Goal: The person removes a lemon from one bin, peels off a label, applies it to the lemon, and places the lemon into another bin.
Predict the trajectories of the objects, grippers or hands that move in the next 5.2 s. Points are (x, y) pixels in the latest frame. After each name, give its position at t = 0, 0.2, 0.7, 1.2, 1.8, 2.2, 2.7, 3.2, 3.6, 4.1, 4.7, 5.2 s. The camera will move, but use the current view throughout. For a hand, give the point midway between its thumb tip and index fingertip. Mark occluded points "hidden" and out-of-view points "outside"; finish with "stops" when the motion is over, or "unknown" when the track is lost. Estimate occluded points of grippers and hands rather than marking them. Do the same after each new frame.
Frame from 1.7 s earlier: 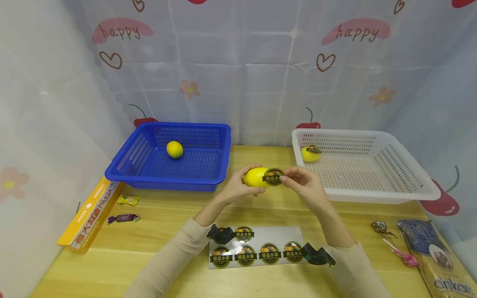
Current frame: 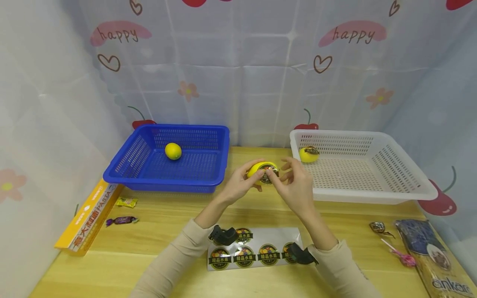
yellow lemon: (263, 171) (263, 171) (264, 172) (264, 174) (262, 176) (261, 170) (279, 162) (322, 139) (338, 137) (334, 144) (330, 153) (329, 154)
round dark fruit sticker: (268, 175) (267, 176) (264, 175) (264, 176) (261, 175) (261, 166) (281, 161) (325, 136) (340, 135) (335, 141) (332, 151) (332, 152)
left hand: (267, 166) (266, 165) (264, 163) (265, 164) (258, 164) (258, 157) (250, 155) (190, 134) (168, 133) (180, 143) (182, 147) (181, 152)
right hand: (275, 168) (273, 167) (272, 166) (272, 167) (275, 167) (269, 164) (282, 166) (324, 141) (339, 139) (339, 145) (334, 154) (338, 156)

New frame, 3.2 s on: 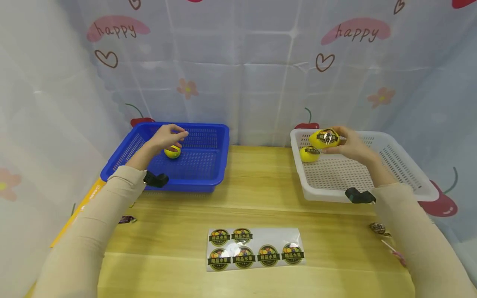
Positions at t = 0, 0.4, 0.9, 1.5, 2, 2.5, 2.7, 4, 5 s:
yellow lemon: (324, 139) (340, 137) (335, 144) (331, 153) stops
yellow lemon: (172, 151) (172, 151) (172, 151) (173, 150) (172, 153) (171, 154) (178, 146) (223, 177) (238, 208)
round dark fruit sticker: (328, 137) (343, 135) (337, 141) (333, 151) stops
left hand: (189, 133) (167, 132) (179, 142) (181, 146) (180, 151) (176, 148) (183, 143) (230, 171) (245, 208)
right hand: (326, 141) (341, 139) (340, 145) (335, 154) (339, 156) (345, 146) (347, 141) (293, 215) (264, 234)

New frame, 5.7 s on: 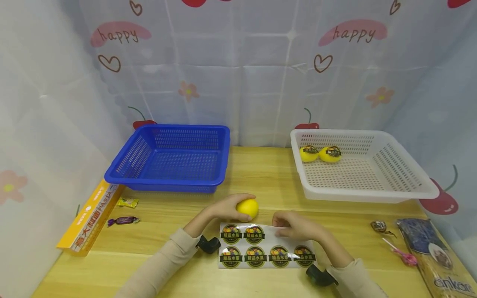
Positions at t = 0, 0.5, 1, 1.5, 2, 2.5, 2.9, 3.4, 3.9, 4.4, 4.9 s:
white sheet of fruit stickers: (267, 246) (266, 244) (265, 243) (260, 221) (257, 229) (256, 230) (252, 229) (251, 229) (257, 232) (258, 226) (263, 223)
round dark fruit sticker: (254, 234) (253, 233) (252, 232) (250, 223) (254, 223) (257, 220) (256, 220) (256, 219) (263, 222) (265, 221) (266, 229)
left hand: (255, 208) (254, 207) (251, 202) (253, 219) (255, 216) (258, 211) (258, 210) (258, 209) (259, 216) (257, 219) (257, 224)
right hand: (277, 232) (275, 227) (274, 227) (273, 216) (271, 212) (269, 215) (266, 216) (268, 217) (275, 219) (277, 221) (279, 231)

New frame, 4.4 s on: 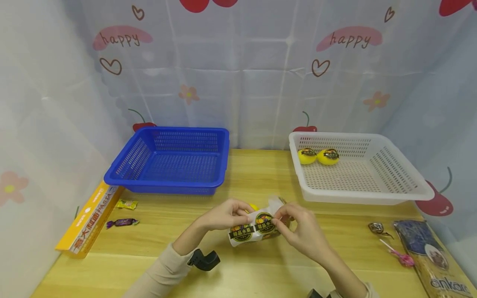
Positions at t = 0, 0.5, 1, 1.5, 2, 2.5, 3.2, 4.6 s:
yellow lemon: (253, 208) (253, 208) (253, 208) (253, 208) (248, 215) (250, 199) (255, 183) (259, 183)
white sheet of fruit stickers: (258, 227) (262, 224) (276, 252) (271, 257) stops
round dark fruit sticker: (265, 223) (265, 230) (273, 217) (274, 212) (273, 209) (273, 200) (264, 182) (262, 184)
left hand: (256, 220) (256, 225) (258, 235) (243, 230) (252, 212) (259, 199) (263, 184) (263, 176)
right hand: (276, 222) (278, 231) (288, 219) (287, 214) (286, 212) (284, 202) (276, 183) (276, 180)

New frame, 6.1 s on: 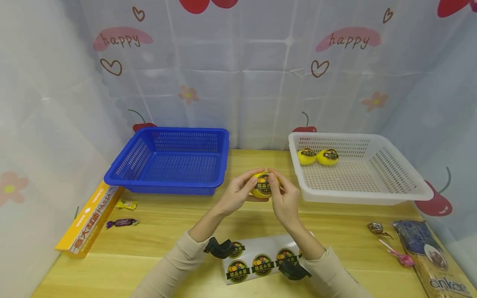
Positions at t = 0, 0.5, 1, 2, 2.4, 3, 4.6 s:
yellow lemon: (262, 185) (263, 183) (263, 183) (261, 180) (266, 183) (335, 146) hidden
round dark fruit sticker: (264, 185) (264, 182) (264, 182) (262, 178) (267, 181) (336, 142) hidden
left hand: (265, 174) (263, 172) (262, 172) (261, 168) (259, 171) (254, 221) (230, 192)
right hand: (272, 174) (281, 171) (272, 172) (267, 176) (268, 184) (335, 146) unknown

